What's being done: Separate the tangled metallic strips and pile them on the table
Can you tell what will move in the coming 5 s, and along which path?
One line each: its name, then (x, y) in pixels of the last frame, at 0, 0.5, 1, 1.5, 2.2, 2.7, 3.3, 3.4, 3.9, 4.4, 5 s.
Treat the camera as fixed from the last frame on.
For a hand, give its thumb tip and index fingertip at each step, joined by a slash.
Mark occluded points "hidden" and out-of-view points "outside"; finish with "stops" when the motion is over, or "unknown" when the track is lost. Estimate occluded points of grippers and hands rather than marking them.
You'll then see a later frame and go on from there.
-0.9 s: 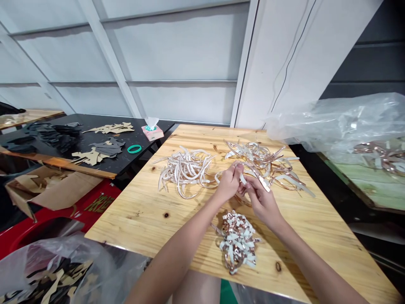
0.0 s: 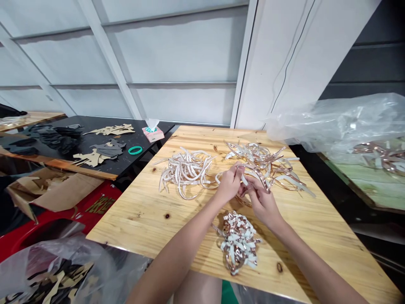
left hand: (243, 167)/(243, 176) (244, 167)/(243, 178) (247, 169)/(247, 176) (246, 169)/(245, 176) (242, 166)/(242, 173) (242, 166)/(243, 174) (242, 168)/(241, 182) (243, 168)/(240, 185) (245, 170)/(241, 186) (248, 172)/(243, 188) (250, 174)/(245, 191)
right hand: (248, 186)/(241, 178) (247, 187)/(241, 179) (250, 186)/(247, 182) (249, 182)/(245, 190) (246, 185)/(242, 182) (247, 186)/(246, 189) (247, 188)/(244, 190) (246, 188)/(244, 190) (245, 188)/(244, 192) (245, 189)/(244, 194) (243, 192)/(243, 196)

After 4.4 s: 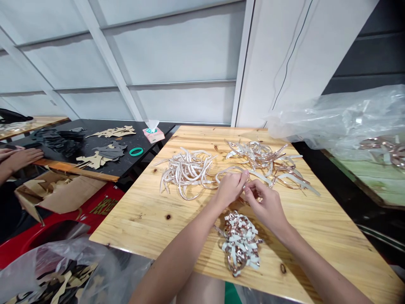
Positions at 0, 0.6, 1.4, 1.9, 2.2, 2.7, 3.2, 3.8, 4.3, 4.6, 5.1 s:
rose-gold and white metallic strip: (244, 182) (245, 182) (254, 178) (256, 178) (258, 181) (258, 181) (257, 183) stops
left hand: (248, 172)/(244, 188) (251, 174)/(246, 190) (259, 180)/(253, 190) (259, 180)/(256, 191) (261, 180)/(257, 189) (261, 180)/(255, 189) (257, 178)/(252, 187) (258, 180)/(254, 190) stops
right hand: (246, 189)/(245, 193) (244, 192)/(244, 196) (254, 187)/(257, 195) (259, 186)/(260, 191) (261, 186)/(262, 192) (261, 186)/(263, 192) (261, 187)/(263, 193) (259, 185)/(260, 193) stops

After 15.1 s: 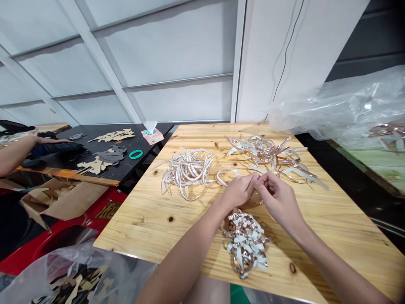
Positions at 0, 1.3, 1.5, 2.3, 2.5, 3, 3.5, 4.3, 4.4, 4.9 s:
left hand: (260, 179)/(257, 190) (262, 172)/(259, 185) (263, 174)/(259, 186) (262, 175)/(255, 185) (259, 173)/(257, 186) (259, 172)/(258, 187) (259, 172)/(259, 186) (250, 168)/(252, 179) (251, 167)/(253, 180) (257, 169)/(256, 185)
right hand: (254, 181)/(260, 190) (272, 177)/(277, 185) (274, 174)/(273, 185) (257, 180)/(257, 191) (257, 179)/(260, 192) (257, 179)/(259, 191) (260, 178)/(260, 191) (254, 177)/(257, 190) (253, 179)/(256, 191) (255, 178)/(256, 187)

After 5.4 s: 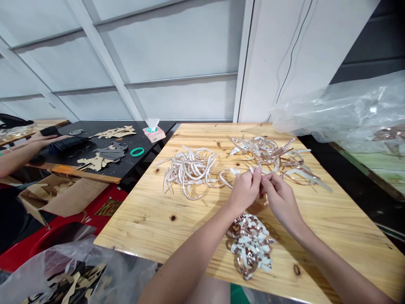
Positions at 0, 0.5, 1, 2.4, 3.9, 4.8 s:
left hand: (262, 169)/(262, 184) (262, 169)/(262, 186) (262, 170)/(262, 186) (262, 171)/(261, 186) (265, 170)/(262, 189) (252, 162)/(255, 182)

